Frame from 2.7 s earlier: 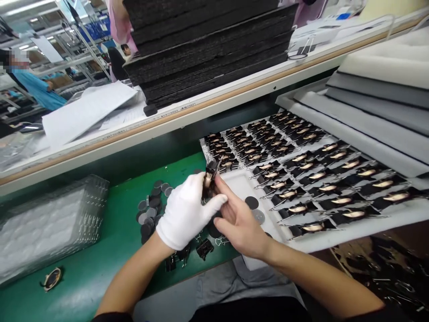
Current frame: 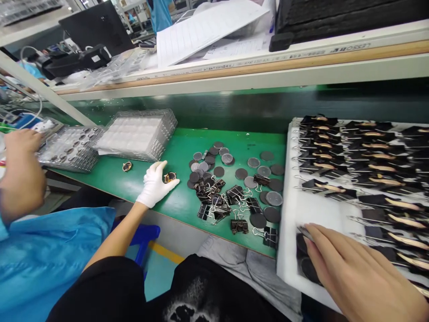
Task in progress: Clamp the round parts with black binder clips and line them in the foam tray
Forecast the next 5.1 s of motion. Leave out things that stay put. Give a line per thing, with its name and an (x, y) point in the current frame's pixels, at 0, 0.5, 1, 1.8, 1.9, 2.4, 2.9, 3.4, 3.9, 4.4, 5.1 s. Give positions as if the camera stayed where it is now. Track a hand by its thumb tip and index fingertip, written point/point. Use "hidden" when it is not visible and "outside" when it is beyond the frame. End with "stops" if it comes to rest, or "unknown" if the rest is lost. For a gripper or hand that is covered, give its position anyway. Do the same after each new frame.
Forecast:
rose-gold watch case: (170, 178) (179, 170) (291, 174) (295, 180) (295, 181) (287, 189) (292, 195) (297, 191) (316, 180) (316, 179) (312, 180)
dark round pad: (305, 233) (283, 225) (281, 177) (297, 183) (297, 184) (290, 193) (294, 199) (300, 195) (318, 183) (319, 181) (314, 183)
black binder clip: hidden hidden hidden hidden hidden (283, 175) (281, 186) (285, 182) (283, 182) (290, 183) (294, 186)
left hand: (177, 180)/(168, 164) (174, 162)/(173, 157) (288, 153)/(304, 166) (240, 188)/(234, 185) (241, 177)/(234, 177) (277, 171)/(249, 181) (272, 208)/(241, 189) (277, 205)/(245, 193) (276, 197)/(244, 187) (285, 194)/(249, 193) (285, 196)/(254, 196)
right hand: (313, 250)/(298, 237) (288, 225)/(273, 219) (292, 203)/(283, 174) (299, 182)/(294, 179) (299, 183)/(292, 180) (291, 193)/(285, 187) (295, 201)/(287, 194) (302, 196)/(292, 189) (320, 183)/(310, 181) (323, 179)/(316, 178) (313, 181)/(307, 177)

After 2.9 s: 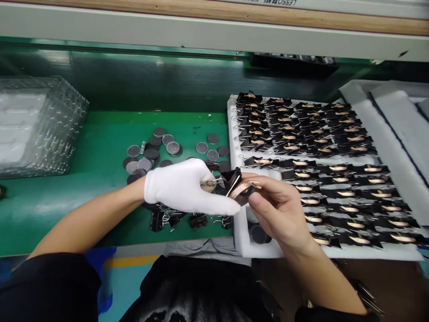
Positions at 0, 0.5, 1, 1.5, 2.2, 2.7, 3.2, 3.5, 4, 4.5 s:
rose-gold watch case: (244, 191) (250, 185) (265, 169) (266, 167) (263, 169) (275, 166) (253, 189) (253, 204) (256, 204) (273, 204)
dark round pad: (246, 194) (250, 188) (262, 171) (263, 168) (258, 170) (272, 165) (250, 191) (253, 205) (256, 205) (272, 203)
black binder clip: (232, 180) (234, 175) (232, 175) (239, 175) (242, 176) (269, 182) (243, 204) (247, 215) (268, 209) (288, 203)
black binder clip: hidden hidden hidden hidden hidden hidden (230, 179) (230, 197) (233, 194) (246, 206)
left hand: (228, 207)/(192, 194) (231, 201)/(198, 197) (229, 193)/(195, 190) (236, 189)/(202, 196) (237, 189)/(207, 196) (206, 197)/(208, 186) (224, 163)/(203, 178) (224, 221)/(188, 199) (231, 208)/(197, 197) (230, 212)/(207, 214)
right hand: (247, 195)/(239, 189) (253, 188)/(242, 181) (265, 171)/(256, 169) (265, 166)/(260, 165) (258, 169)/(252, 165) (275, 155)/(265, 164) (249, 191)/(240, 186) (246, 207)/(240, 204) (247, 205)/(241, 203) (263, 209)/(257, 208)

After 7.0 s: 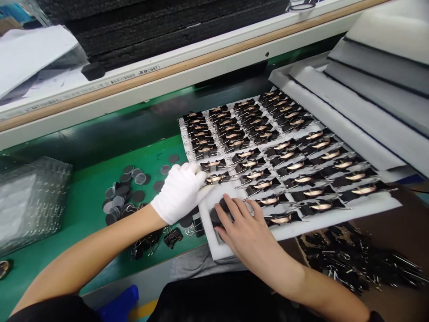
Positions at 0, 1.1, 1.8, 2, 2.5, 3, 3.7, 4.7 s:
left hand: (212, 184)/(200, 181) (210, 163)/(202, 163) (215, 163)/(207, 163) (215, 163)/(208, 162) (214, 165)/(206, 163) (214, 177)/(204, 177) (218, 173)/(207, 173) (206, 183)/(194, 179)
right hand: (218, 223)/(218, 205) (218, 223)/(217, 206) (218, 223)/(217, 206) (217, 224)/(217, 206) (217, 223)/(217, 206) (217, 223)/(217, 205) (218, 222)/(217, 205) (234, 218)/(218, 203)

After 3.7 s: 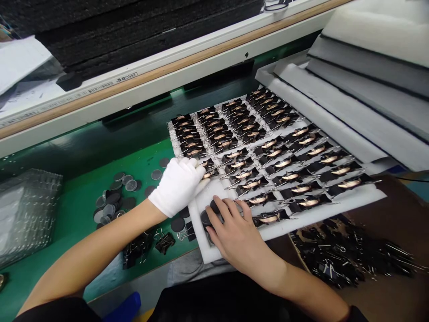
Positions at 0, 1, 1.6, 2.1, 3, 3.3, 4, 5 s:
rose-gold watch case: (2, 281) (2, 281) (2, 281) (2, 281) (91, 229) (93, 228) (146, 203) (141, 214)
rose-gold watch case: hidden hidden outside outside hidden hidden (46, 258) (46, 258)
dark round pad: hidden (215, 206) (215, 205) (195, 214) (146, 235) (133, 226) (152, 202) (149, 214)
left hand: (207, 176)/(196, 177) (195, 187)/(184, 183) (107, 216)/(108, 204) outside (101, 230)/(92, 225) (106, 229)/(93, 218) (147, 216)/(145, 195) (144, 204)/(142, 197)
right hand: (208, 225)/(208, 208) (225, 220)/(208, 206) (223, 212)/(211, 204) unknown

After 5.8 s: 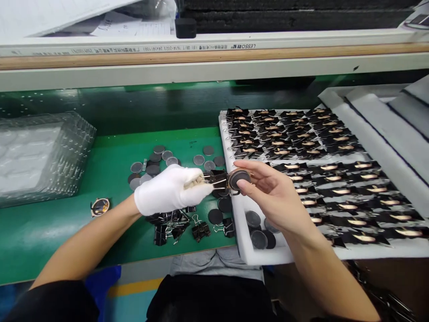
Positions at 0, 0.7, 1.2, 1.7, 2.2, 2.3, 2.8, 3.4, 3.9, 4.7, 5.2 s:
rose-gold watch case: (239, 181) (243, 178) (240, 173) (226, 187) (229, 189) (229, 190) (238, 173) (236, 179) (239, 184) (266, 217) (251, 189)
dark round pad: (240, 181) (245, 179) (243, 174) (228, 192) (230, 195) (230, 195) (239, 174) (238, 179) (241, 187) (271, 221) hidden
black binder clip: (220, 182) (248, 162) (254, 161) (241, 179) (242, 183) (241, 183) (254, 164) (248, 170) (255, 176) (285, 222) (266, 187)
black binder clip: hidden hidden (191, 204) (219, 173) (221, 177) (220, 177) (222, 183) (225, 186) (225, 190) (250, 212) (237, 190)
left hand: (209, 186)/(189, 192) (196, 195)/(175, 194) (186, 203)/(171, 204) (208, 174)/(192, 186) (215, 196)/(190, 198) (216, 197)/(190, 199) (216, 195)/(189, 200) (220, 199)/(192, 205) (216, 189)/(200, 204) (254, 209)/(238, 216) (244, 197)/(236, 184)
right hand: (236, 181)/(234, 167) (241, 178)/(240, 169) (241, 176)/(239, 170) (229, 194)/(224, 184) (228, 200)/(224, 185) (227, 201)/(224, 187) (241, 172)/(242, 170) (235, 179)/(233, 175) (238, 189)/(239, 179) (283, 232)/(280, 206) (287, 244)/(291, 237)

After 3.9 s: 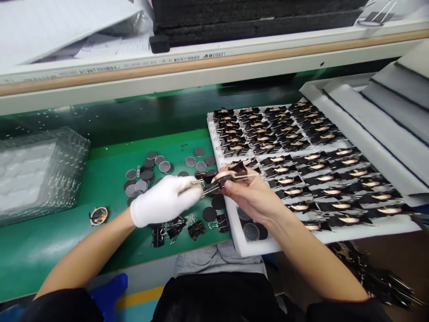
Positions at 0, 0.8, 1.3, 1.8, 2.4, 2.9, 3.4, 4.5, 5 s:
rose-gold watch case: (225, 181) (251, 208) (240, 184) (246, 183) (249, 184) (254, 186) (254, 186) hidden hidden
rose-gold watch case: (99, 216) (99, 216) (99, 216) (99, 216) (99, 216) (99, 218) (98, 221) (215, 178) (224, 178)
dark round pad: (225, 182) (256, 212) hidden hidden hidden hidden hidden hidden hidden
dark round pad: hidden hidden hidden hidden (247, 215) (246, 212) hidden (218, 178) (225, 178)
black binder clip: (239, 172) (270, 212) (254, 182) (260, 181) (262, 182) (264, 184) (264, 184) hidden hidden
black binder clip: (213, 187) (238, 206) (228, 187) (235, 185) (238, 185) (240, 189) (240, 189) hidden hidden
left hand: (203, 187)/(190, 203) (239, 202)/(227, 211) (234, 192)/(226, 181) (244, 188)/(228, 180) (230, 195)/(217, 187) (157, 197)/(152, 172) (114, 222)/(101, 216) (204, 211)/(194, 190) (198, 186)/(183, 194)
right hand: (221, 185)/(223, 176) (266, 221)/(262, 197) (274, 232)/(275, 224) (255, 229)/(246, 212) (249, 220)/(245, 209) (255, 223)/(245, 212) unknown

